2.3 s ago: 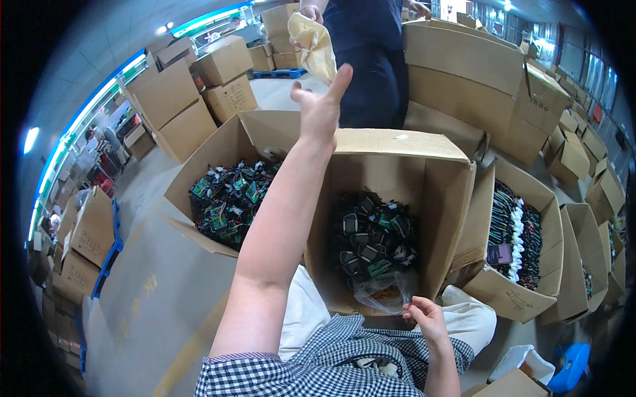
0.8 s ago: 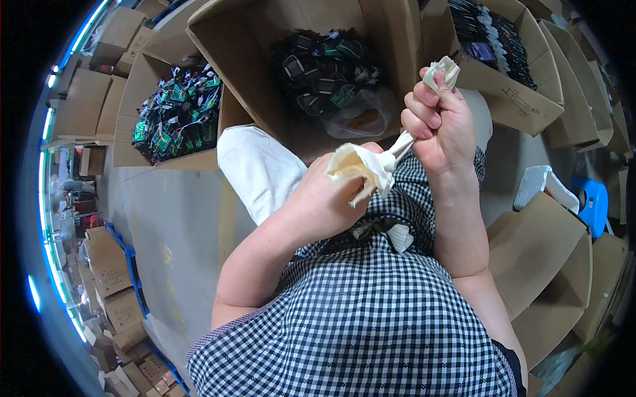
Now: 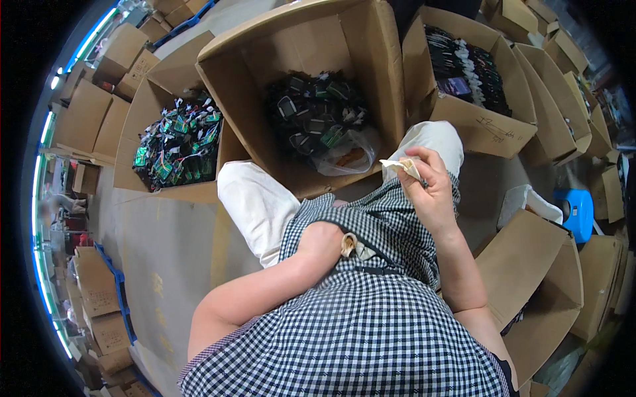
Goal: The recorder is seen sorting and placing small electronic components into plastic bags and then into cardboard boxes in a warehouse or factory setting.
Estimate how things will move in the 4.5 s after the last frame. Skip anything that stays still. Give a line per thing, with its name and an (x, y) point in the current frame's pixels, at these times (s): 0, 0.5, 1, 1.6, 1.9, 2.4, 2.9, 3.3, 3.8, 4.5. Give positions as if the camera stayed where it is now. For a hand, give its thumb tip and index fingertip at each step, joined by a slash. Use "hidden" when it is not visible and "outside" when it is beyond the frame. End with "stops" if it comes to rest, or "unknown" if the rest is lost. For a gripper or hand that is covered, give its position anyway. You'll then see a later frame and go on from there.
cream paper tissue: (401, 167) (399, 163) (384, 168) (378, 138) (579, 374) hidden hidden hidden hidden (493, 338)
left hand: (333, 240)/(331, 245) (351, 252)/(330, 254) (379, 197)/(369, 163) (320, 128)/(347, 113) unknown
right hand: (398, 175)/(398, 166) (425, 156)/(413, 147) (388, 187)/(383, 154) (429, 148)/(426, 111) unknown

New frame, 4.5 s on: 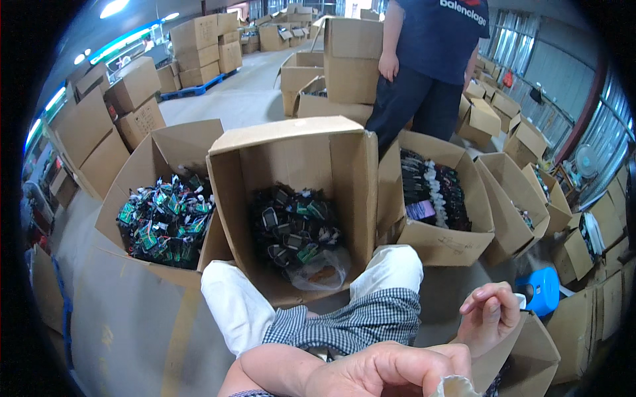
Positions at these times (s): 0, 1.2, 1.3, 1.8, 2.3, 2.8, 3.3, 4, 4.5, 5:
cream paper tissue: (455, 388) hidden hidden hidden hidden (219, 376) (416, 287) (438, 350) (416, 367) (395, 381)

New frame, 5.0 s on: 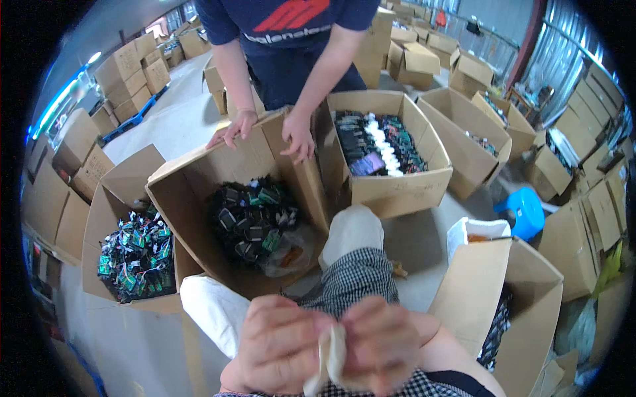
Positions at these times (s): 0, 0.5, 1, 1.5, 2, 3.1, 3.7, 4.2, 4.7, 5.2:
cream paper tissue: (331, 357) (311, 345) (306, 330) hidden hidden hidden hidden hidden hidden hidden
pair of black display modules with green boards and wires: hidden hidden hidden hidden (250, 229) (202, 204) (201, 206) (208, 192) (228, 200) (219, 194)
left hand: (330, 358)/(331, 339) (280, 330)/(284, 310) (282, 322)/(275, 292) (217, 216)/(219, 215) (199, 211)/(202, 207) (209, 203)/(203, 202) (204, 208)/(198, 203) (207, 202)/(202, 196) (232, 211)/(227, 200) (214, 202)/(218, 203)
right hand: (350, 375)/(356, 368) (311, 342)/(301, 339) (304, 319)/(291, 298) (278, 242)/(272, 230) (258, 233)/(252, 227) (236, 178)/(232, 179) (266, 206)/(269, 200) (216, 195)/(220, 188) (218, 195)/(227, 174) (275, 238)/(275, 237)

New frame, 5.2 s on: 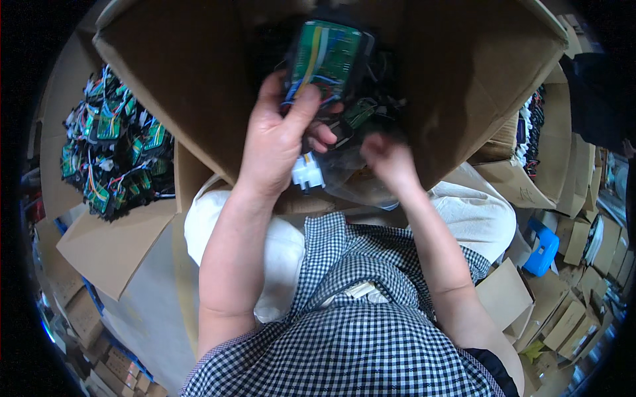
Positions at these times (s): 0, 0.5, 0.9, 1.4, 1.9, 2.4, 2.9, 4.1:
pair of black display modules with green boards and wires: (326, 60) (339, 84) (377, 117) (383, 125) (392, 150) (367, 109) hidden hidden
yellow rubber band: hidden hidden hidden (374, 180) (425, 189) (404, 153) hidden hidden
left hand: (314, 85)/(308, 74) (332, 107)/(320, 90) (361, 144)/(360, 116) (361, 153)/(366, 124) (368, 174)/(369, 139) (349, 146)/(345, 114) (58, 265)/(45, 177) (233, 69)/(253, 54)
right hand: (367, 152)/(364, 146) (368, 170)/(367, 164) (394, 150)/(393, 141) (391, 187)/(384, 186) (463, 211)/(455, 108) (429, 182)/(440, 90) (458, 136)/(449, 124) (337, 116)/(330, 96)

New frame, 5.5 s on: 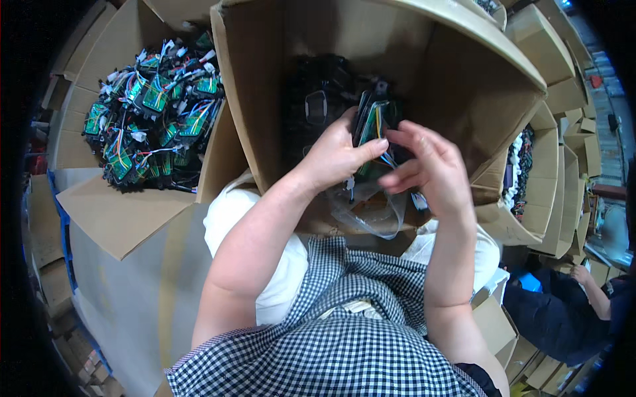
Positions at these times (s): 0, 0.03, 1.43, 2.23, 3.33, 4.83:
pair of black display modules with green boards and wires: (373, 124) (375, 124) (392, 136) (402, 135) (124, 83) hidden
yellow rubber band: hidden hidden (394, 181) (437, 197) hidden hidden
left hand: (389, 148)/(380, 121) (387, 147)/(381, 122) (381, 152)/(384, 147) (389, 155)/(394, 142) (116, 136)/(174, 88) (326, 100)/(307, 75)
right hand: (420, 135)/(404, 123) (421, 134)/(410, 123) (402, 180)/(402, 173) (508, 228)/(498, 181) (460, 168)/(456, 166) (340, 127)/(340, 108)

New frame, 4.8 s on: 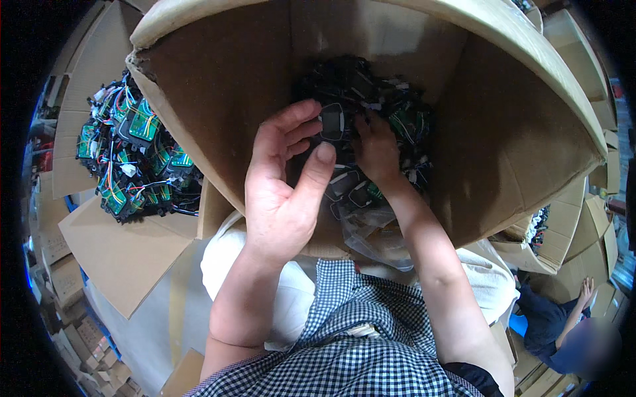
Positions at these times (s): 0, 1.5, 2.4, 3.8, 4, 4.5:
pair of black display modules with green boards and wires: hidden (371, 182) (423, 240) (385, 290) (386, 300) (388, 306)
left hand: (335, 152)/(310, 110) (399, 228)/(375, 150) (414, 279)/(415, 221) (379, 313)/(387, 279) (383, 320)/(388, 287) (387, 330)/(390, 304)
right hand: (358, 141)/(359, 119) (400, 204)/(407, 163) (450, 236)/(463, 196) (405, 293)/(409, 284) (408, 303)/(412, 295) (399, 302)/(401, 292)

